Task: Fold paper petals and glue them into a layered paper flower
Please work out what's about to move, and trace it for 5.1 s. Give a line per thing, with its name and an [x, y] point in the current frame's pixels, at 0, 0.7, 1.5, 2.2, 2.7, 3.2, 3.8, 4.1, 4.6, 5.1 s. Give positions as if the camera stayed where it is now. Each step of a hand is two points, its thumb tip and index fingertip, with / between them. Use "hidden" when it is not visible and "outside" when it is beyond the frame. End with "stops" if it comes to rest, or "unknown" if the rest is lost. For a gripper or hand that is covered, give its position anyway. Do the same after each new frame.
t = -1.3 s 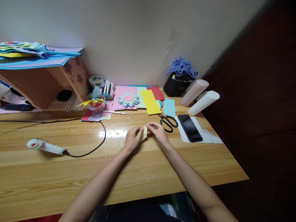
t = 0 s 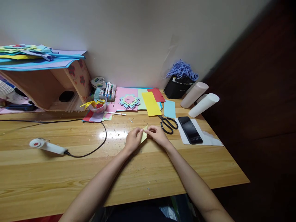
black scissors: [168, 123] [168, 123] [168, 123] [165, 122] [176, 122] [155, 132] [156, 132] [157, 132] [154, 132] [152, 132]
pale yellow petal paper: [144, 134] [134, 137] [149, 136] [142, 122] [138, 111] [149, 104] [153, 112] [153, 112] [151, 112] [147, 113]
left hand: [142, 130]/[143, 135] [136, 123]/[134, 128] [145, 133]/[144, 134] [136, 124]/[134, 124] [134, 116]/[133, 116] [143, 110]/[141, 108] [148, 115]/[145, 113] [147, 115]/[145, 113] [146, 115]/[143, 113] [144, 113]/[143, 114]
right hand: [145, 130]/[147, 133] [144, 133]/[145, 135] [146, 131]/[145, 132] [168, 127]/[169, 121] [169, 125]/[171, 127] [158, 133]/[148, 136] [157, 132]/[149, 137] [157, 132]/[148, 137] [153, 132]/[148, 137] [147, 133]/[147, 137]

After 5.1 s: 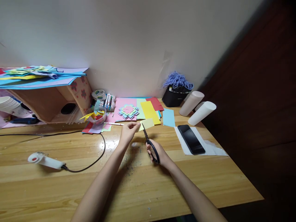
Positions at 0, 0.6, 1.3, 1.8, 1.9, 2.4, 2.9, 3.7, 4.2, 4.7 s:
black scissors: [149, 144] [150, 144] [151, 146] [162, 137] [162, 133] stops
pale yellow petal paper: [145, 124] [143, 127] [141, 125] [145, 128] [148, 131] [154, 134] stops
left hand: [142, 124]/[141, 125] [144, 126]/[142, 129] [142, 126]/[142, 128] [145, 130]/[145, 126] [148, 133]/[148, 128] [154, 135]/[155, 138] [153, 135]/[152, 141] [154, 137]/[153, 137] stops
right hand: [146, 144]/[146, 148] [145, 144]/[146, 149] [145, 145]/[149, 148] [160, 134]/[159, 133] [156, 135]/[154, 136] [153, 138]/[157, 142] [155, 136]/[158, 139] [156, 138]/[156, 138] [158, 134]/[157, 136] [157, 134]/[157, 134]

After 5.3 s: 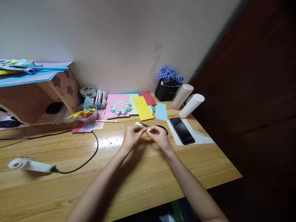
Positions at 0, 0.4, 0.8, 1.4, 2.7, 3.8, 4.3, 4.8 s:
pale yellow petal paper: [148, 129] [147, 129] [144, 132] [143, 135] [142, 128] [144, 132] stops
left hand: [147, 129]/[147, 130] [146, 129]/[146, 130] [144, 132]/[143, 134] [142, 136]/[140, 139] [143, 127]/[143, 131] [144, 131]/[147, 135] [146, 132]/[146, 136] [146, 133]/[145, 136]

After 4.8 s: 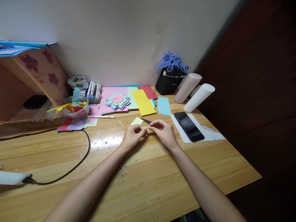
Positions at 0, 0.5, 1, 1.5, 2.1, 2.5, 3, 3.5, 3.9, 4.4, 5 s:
pale yellow petal paper: [148, 128] [148, 129] [148, 128] [146, 129] [147, 130] [148, 129] [146, 130] [145, 131] [146, 132] [153, 124] [149, 129]
right hand: [149, 127]/[151, 126] [150, 127]/[151, 127] [146, 131]/[148, 127] [148, 128]/[146, 132] [150, 129]/[149, 131] [150, 127]/[149, 129] [150, 128]/[149, 130] [151, 129]/[149, 131] [151, 129]/[149, 131] [157, 123]/[157, 123] [153, 126]/[151, 127]

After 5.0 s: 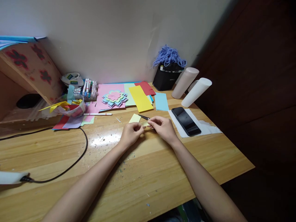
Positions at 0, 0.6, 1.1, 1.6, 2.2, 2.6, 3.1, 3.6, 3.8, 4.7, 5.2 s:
pale yellow petal paper: [147, 125] [147, 122] [146, 123] [145, 122] [142, 123] [140, 122] [144, 127] [143, 124] [144, 126] [146, 124] [144, 123]
left hand: [144, 128]/[143, 132] [144, 126]/[144, 130] [144, 127]/[144, 131] [143, 125]/[143, 127] [141, 121]/[140, 128] [142, 122]/[142, 125] [145, 125]/[145, 129] [147, 127]/[144, 132] [146, 126]/[146, 129] [146, 125]/[145, 130] [146, 127]/[143, 129]
right hand: [150, 122]/[149, 123] [148, 125]/[149, 123] [150, 124]/[151, 124] [150, 121]/[149, 122] [146, 123]/[149, 122] [149, 126]/[143, 124] [147, 127]/[145, 128] [147, 125]/[147, 125] [146, 125]/[148, 125] [147, 123]/[152, 121] [145, 126]/[148, 122]

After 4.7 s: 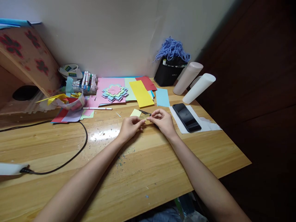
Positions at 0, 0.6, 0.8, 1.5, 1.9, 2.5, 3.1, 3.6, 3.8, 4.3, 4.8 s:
pale yellow petal paper: [146, 119] [144, 118] [144, 117] [146, 118] [143, 118] [143, 119] [145, 119] [149, 117] [146, 117] [139, 128] [137, 132]
left hand: [147, 120]/[145, 125] [146, 122]/[143, 124] [146, 121]/[143, 125] [146, 120]/[145, 124] [146, 120]/[143, 124] [145, 121]/[143, 125] [145, 122]/[142, 126] [147, 123]/[149, 120] [143, 120]/[145, 120] [136, 127]/[136, 125] [137, 141]/[139, 133]
right hand: [147, 118]/[153, 116] [145, 121]/[148, 117] [146, 121]/[148, 117] [147, 118]/[147, 120] [146, 119]/[147, 121] [148, 119]/[146, 122] [147, 120]/[148, 122] [148, 119]/[151, 124] [150, 116]/[151, 114] [141, 126]/[143, 127] [141, 128]/[140, 130]

